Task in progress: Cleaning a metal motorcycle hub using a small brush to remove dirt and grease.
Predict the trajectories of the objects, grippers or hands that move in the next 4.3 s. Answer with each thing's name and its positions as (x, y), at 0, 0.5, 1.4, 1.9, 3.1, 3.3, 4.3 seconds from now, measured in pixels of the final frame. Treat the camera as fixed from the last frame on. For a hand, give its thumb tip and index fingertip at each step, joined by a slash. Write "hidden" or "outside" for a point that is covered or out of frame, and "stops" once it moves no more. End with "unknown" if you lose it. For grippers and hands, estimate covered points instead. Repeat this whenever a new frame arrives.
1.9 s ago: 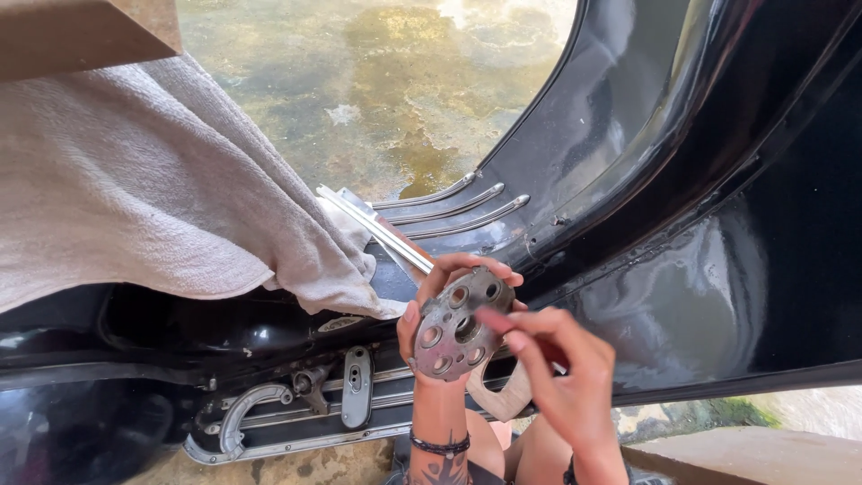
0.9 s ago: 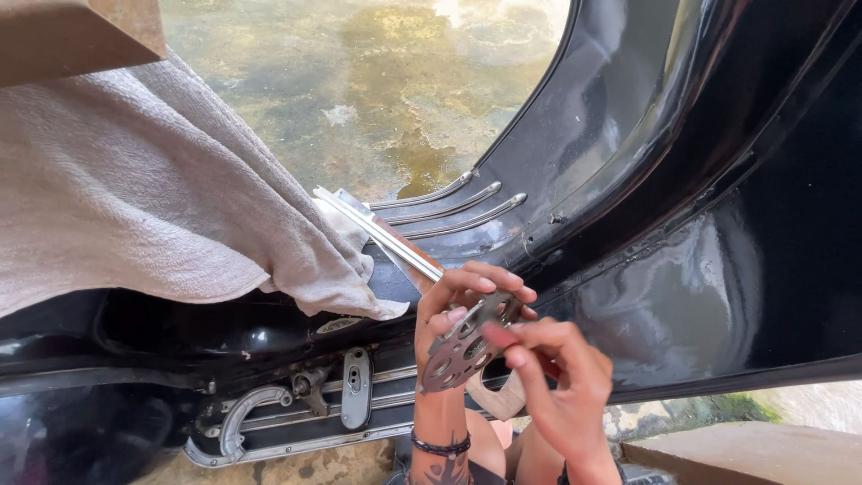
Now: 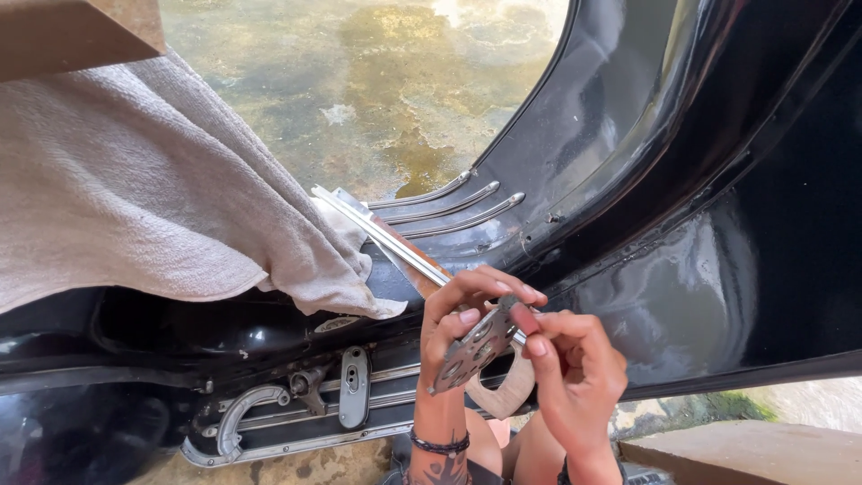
round perforated metal hub plate: (477, 345) (465, 342) (470, 336) (471, 337) (478, 335) (478, 334) (478, 324)
small red-handled brush: (541, 344) (502, 361) (502, 363) (501, 361) (511, 356) (499, 368) (500, 360)
left hand: (475, 318)/(503, 295) (463, 313)/(488, 289) (464, 307)/(488, 278) (468, 309)/(495, 280) (474, 307)/(503, 280) (476, 309)/(504, 279) (472, 295)/(498, 263)
right hand: (532, 340)/(539, 328) (501, 354)/(505, 348) (502, 349)/(500, 344) (502, 351)/(502, 349) (505, 355)/(505, 345) (495, 364)/(497, 358) (481, 361)/(490, 324)

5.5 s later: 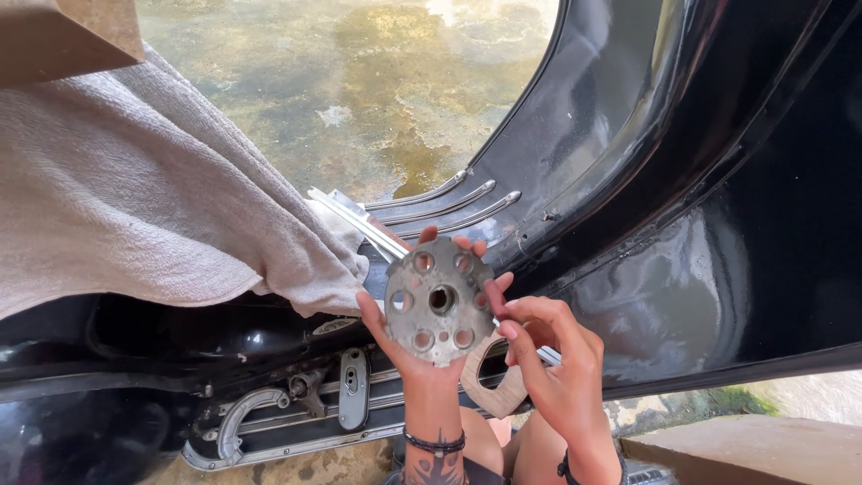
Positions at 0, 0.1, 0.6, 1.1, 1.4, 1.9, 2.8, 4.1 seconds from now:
round perforated metal hub plate: (440, 299) (444, 291) (442, 287) (423, 287) (430, 288) (432, 292) (441, 287) (453, 294)
small red-handled brush: (508, 323) (507, 327) (517, 319) (490, 324) (489, 347) (463, 386) (487, 340) (487, 363)
left hand: (359, 291)/(427, 227) (360, 305)/(427, 222) (388, 337)/(415, 223) (363, 327)/(407, 224) (395, 321)/(414, 223) (394, 319)/(420, 229) (401, 322)/(431, 222) (420, 338)/(450, 226)
right hand: (506, 331)/(510, 312) (502, 335)/(505, 308) (520, 333)/(523, 299) (492, 344)/(476, 303) (492, 366)/(469, 327) (474, 408)/(438, 372) (489, 359)/(472, 320) (489, 382)/(471, 346)

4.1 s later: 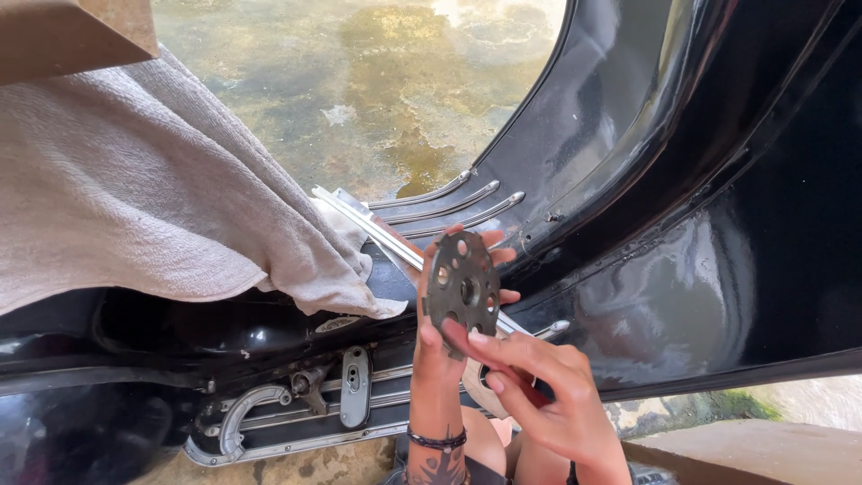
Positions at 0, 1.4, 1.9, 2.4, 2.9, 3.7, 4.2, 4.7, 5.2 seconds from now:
round perforated metal hub plate: (461, 292) (427, 298) (434, 306) (432, 310) (430, 311) (439, 316) (450, 321) (469, 321) (480, 324)
small red-handled brush: (493, 362) (497, 331) (484, 355) (491, 354) (506, 326) (515, 313) (511, 329) (489, 365) (490, 371)
left hand: (428, 336)/(457, 223) (368, 321)/(426, 229) (372, 331)/(440, 232) (367, 332)/(443, 242) (364, 334)/(441, 242) (378, 343)/(454, 243) (391, 350)/(473, 247) (418, 350)/(499, 252) (434, 352)/(513, 259)
right hand: (495, 381)/(478, 345) (500, 354)/(485, 317) (487, 375)/(467, 337) (494, 374)/(473, 336) (506, 352)/(499, 308) (518, 341)/(516, 298) (510, 351)/(507, 311) (486, 377)/(472, 346) (483, 378)/(471, 354)

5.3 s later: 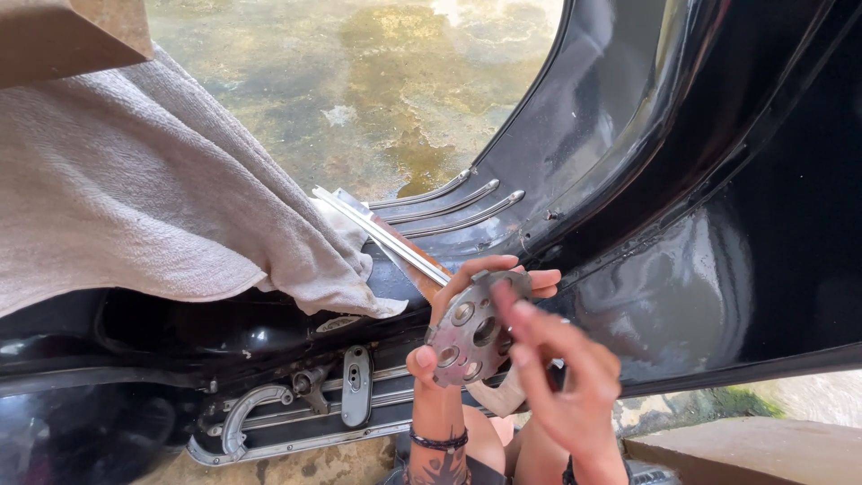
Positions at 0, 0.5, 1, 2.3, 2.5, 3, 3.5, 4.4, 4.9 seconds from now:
round perforated metal hub plate: (480, 327) (482, 327) (482, 327) (454, 329) (464, 331) (467, 329) (483, 325) (442, 289) (445, 294)
small red-handled brush: (523, 327) (522, 331) (494, 367) (511, 331) (535, 316) (512, 327) (489, 367) (474, 367) (485, 347)
left hand: (432, 354)/(512, 260) (440, 354)/(516, 261) (444, 357)/(513, 261) (395, 357)/(479, 259) (411, 363)/(501, 264) (414, 359)/(497, 259) (444, 352)/(513, 260) (404, 321)/(437, 267) (402, 324)/(441, 256)
right hand: (520, 349)/(523, 313) (518, 351)/(522, 314) (488, 376)/(480, 346) (511, 355)/(512, 315) (528, 337)/(543, 296) (511, 354)/(518, 314) (483, 382)/(480, 349) (478, 390)/(455, 351) (488, 371)/(472, 327)

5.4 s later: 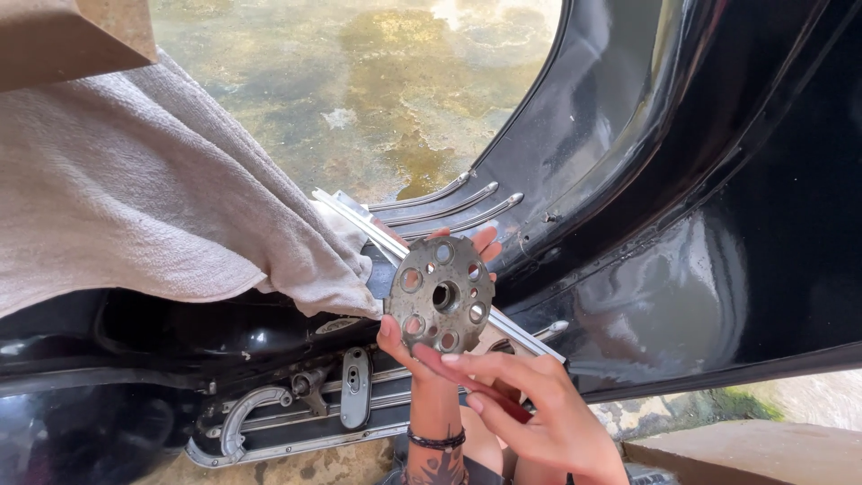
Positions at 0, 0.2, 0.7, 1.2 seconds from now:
small red-handled brush: (470, 381) (487, 357) (460, 391) (486, 359)
left hand: (392, 316)/(443, 229) (386, 321)/(444, 230) (382, 328)/(446, 232) (374, 325)/(436, 229)
right hand: (480, 406)/(449, 368) (491, 378)/(472, 342) (476, 420)/(436, 380) (491, 382)/(469, 340)

